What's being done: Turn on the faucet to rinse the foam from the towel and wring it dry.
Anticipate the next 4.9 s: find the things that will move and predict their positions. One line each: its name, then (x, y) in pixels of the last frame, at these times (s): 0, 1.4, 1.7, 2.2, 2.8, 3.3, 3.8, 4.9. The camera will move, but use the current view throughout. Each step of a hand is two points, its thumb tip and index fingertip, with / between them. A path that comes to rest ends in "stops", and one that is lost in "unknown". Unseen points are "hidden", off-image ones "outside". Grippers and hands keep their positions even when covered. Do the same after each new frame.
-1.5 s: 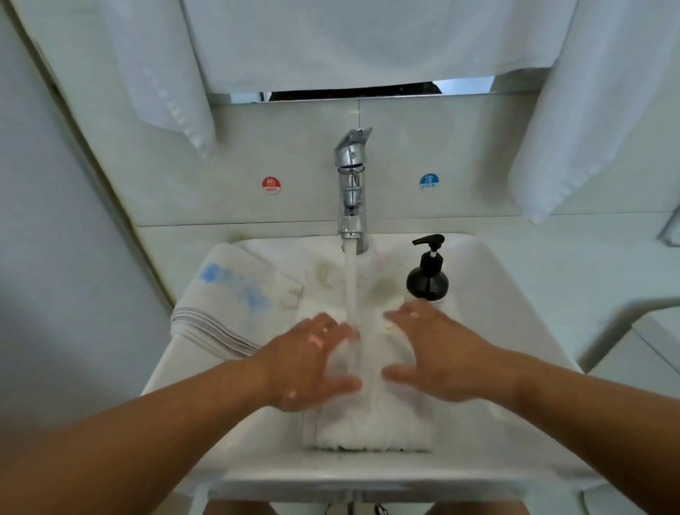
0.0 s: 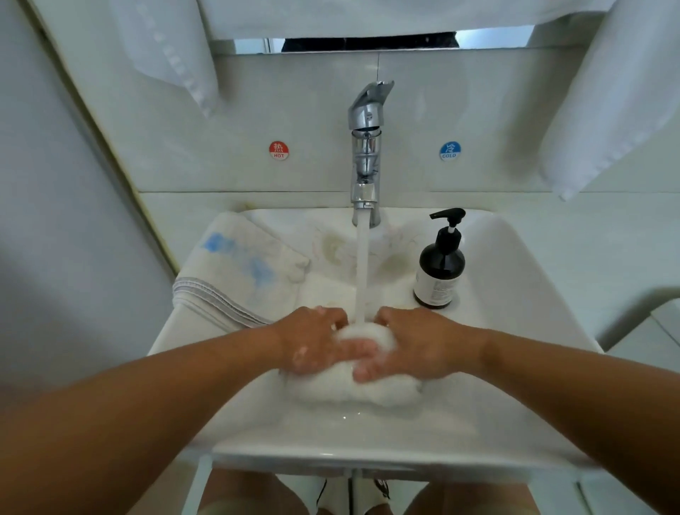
plain white towel: (356, 370) (359, 370) (362, 364) (359, 372) (363, 354) (359, 358) (362, 354) (352, 369)
left hand: (375, 348)/(349, 336) (378, 370)/(353, 328) (354, 359)/(346, 325) (375, 345)/(340, 338) (362, 359)/(341, 329) (363, 339)/(350, 321) (368, 351)/(358, 342) (377, 351)/(351, 358)
right hand: (354, 379)/(365, 339) (353, 419)/(354, 320) (362, 377)/(365, 329) (345, 374)/(378, 364) (375, 369)/(369, 339) (361, 369)/(366, 316) (341, 388)/(363, 339) (350, 390)/(365, 357)

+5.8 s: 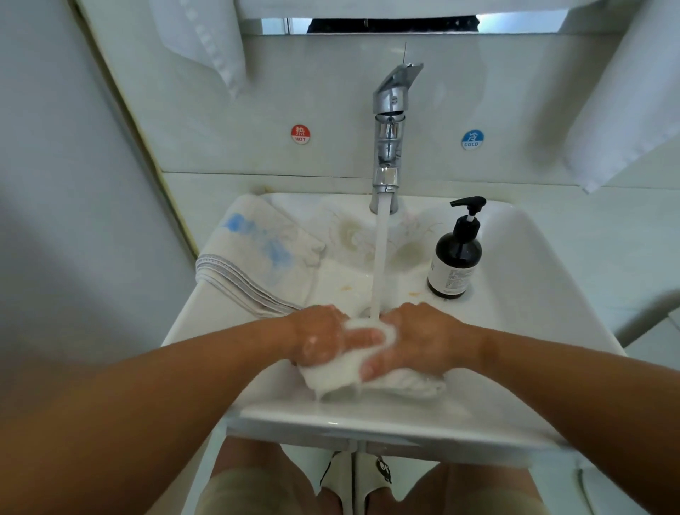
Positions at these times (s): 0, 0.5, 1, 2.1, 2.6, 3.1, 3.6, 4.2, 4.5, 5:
plain white towel: (363, 359) (373, 348) (361, 359) (363, 339) (364, 347) (370, 340) (361, 347) (370, 341) (360, 358) (365, 349)
left hand: (383, 341)/(365, 342) (393, 356)/(374, 318) (389, 336)/(348, 350) (370, 308)/(358, 297) (376, 326)/(372, 311) (380, 359)/(381, 324) (380, 327)/(340, 343) (384, 333)/(360, 321) (390, 337)/(354, 342) (371, 348)/(370, 331)
right hand: (358, 375)/(375, 338) (370, 394)/(365, 311) (365, 369)/(372, 345) (363, 347)/(372, 309) (360, 363)/(374, 337) (367, 390)/(367, 310) (356, 358)/(373, 322) (357, 376)/(379, 328) (358, 371)/(371, 327) (357, 388)/(369, 331)

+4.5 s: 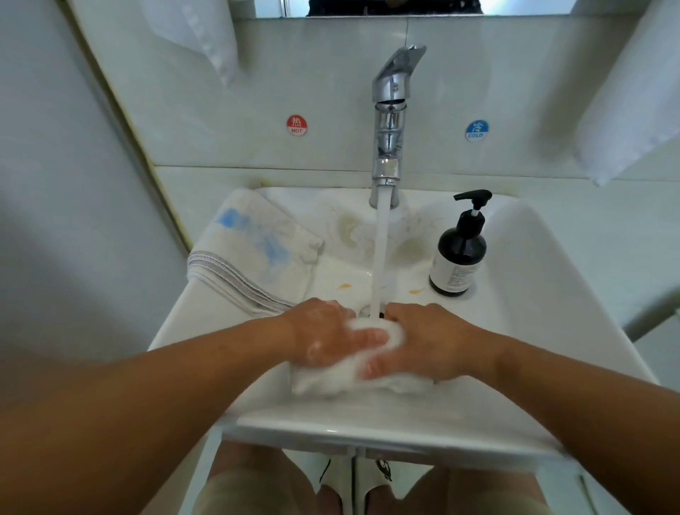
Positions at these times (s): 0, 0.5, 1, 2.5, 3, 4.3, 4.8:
plain white towel: (359, 359) (364, 349) (369, 336) (384, 322) (402, 167) (380, 319) (376, 340)
left hand: (390, 337)/(353, 341) (370, 349)/(370, 330) (368, 323)/(355, 296) (366, 317)/(355, 304) (349, 78)/(340, 72) (352, 288)/(341, 285) (355, 349)/(344, 325)
right hand: (357, 373)/(371, 326) (356, 390)/(368, 330) (373, 374)/(368, 294) (401, 262)/(405, 270) outside (408, 280)/(417, 288) (401, 349)/(396, 323)

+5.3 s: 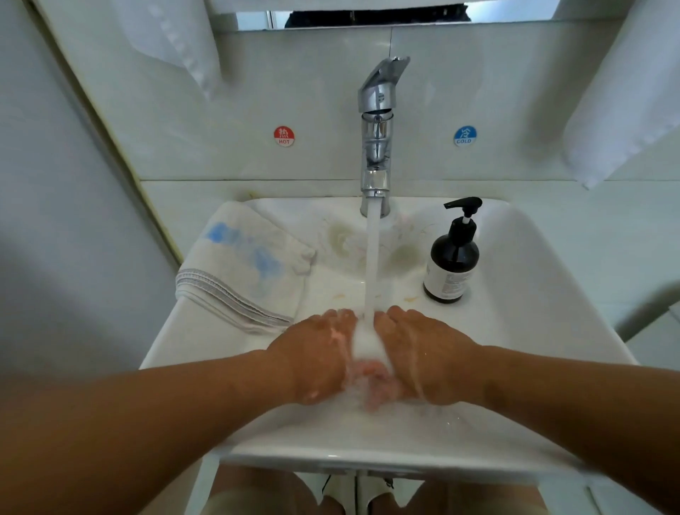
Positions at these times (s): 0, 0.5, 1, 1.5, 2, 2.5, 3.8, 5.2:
plain white towel: (368, 353) (370, 369) (373, 363) (373, 337) (376, 359) (376, 346) (367, 348) (386, 364)
left hand: (384, 368)/(365, 327) (375, 352)/(355, 343) (369, 388)/(364, 323) (369, 367)/(356, 305) (393, 374)/(392, 348) (389, 351)/(364, 340) (374, 346)/(359, 311) (375, 381)/(370, 328)
right hand: (362, 401)/(372, 321) (358, 394)/(369, 352) (379, 394)/(363, 319) (382, 372)/(369, 297) (364, 408)/(364, 339) (363, 386)/(364, 332) (363, 369)/(374, 317) (406, 134)/(411, 34)

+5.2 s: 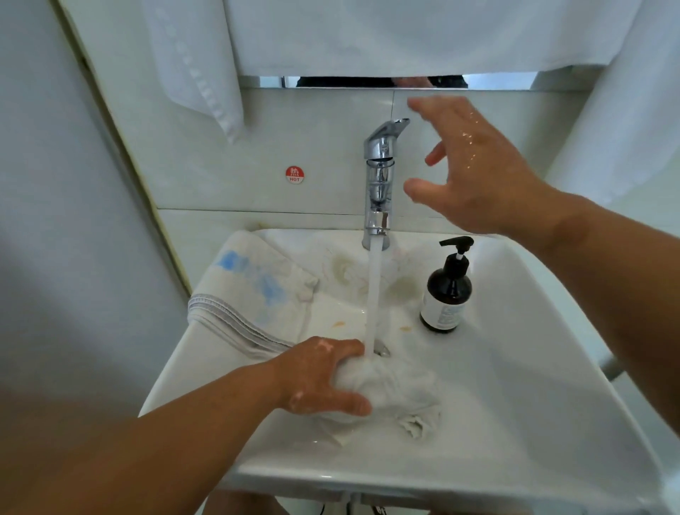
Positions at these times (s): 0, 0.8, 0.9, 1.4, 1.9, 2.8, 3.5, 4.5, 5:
plain white towel: (385, 391) (380, 379) (374, 364) (360, 341) (357, 348) (385, 339) (384, 369) (382, 400) (432, 339)
left hand: (375, 408)/(370, 356) (374, 404)/(364, 356) (384, 388)/(362, 342) (333, 319)/(342, 294) (347, 305)/(341, 290) (327, 316)/(328, 298) (281, 331)/(279, 329) (320, 401)/(319, 379) (423, 366)/(416, 331)
right hand: (406, 182)/(411, 102) (412, 390)/(396, 356) (401, 363)/(385, 326) (398, 331)/(382, 300) (402, 355)/(383, 323) (420, 264)/(409, 281) (485, 333)/(475, 322) (460, 415)/(462, 389) (446, 353)/(449, 328)

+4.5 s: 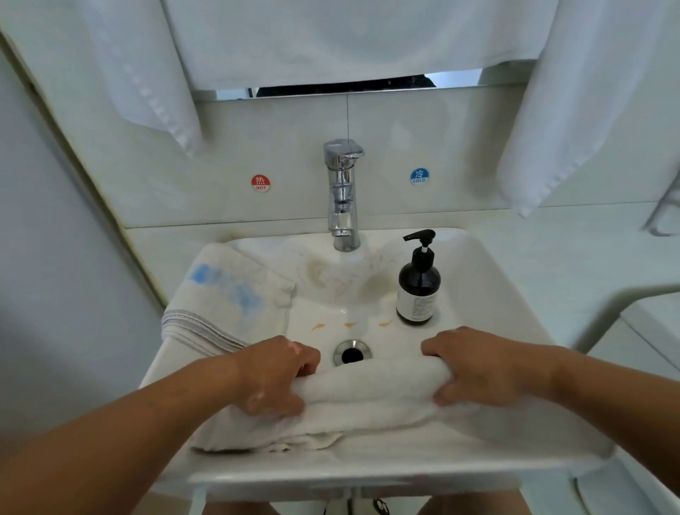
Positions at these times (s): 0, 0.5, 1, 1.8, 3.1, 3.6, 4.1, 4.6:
plain white towel: (361, 396) (402, 332) (387, 343) (383, 358) (395, 336) (405, 328) stops
left hand: (301, 404)/(298, 382) (396, 359)/(388, 325) (375, 353)/(381, 322) (403, 400)/(392, 375) (394, 361)/(388, 356) (390, 341)/(395, 322) (393, 341)/(392, 337) (400, 351)/(395, 346)
right hand: (436, 401)/(436, 377) (415, 344)/(416, 319) (394, 387)/(391, 369) (394, 360)/(392, 331) (415, 352)/(414, 325) (399, 359)/(411, 323) (417, 343)/(417, 326) (421, 347)/(426, 322)

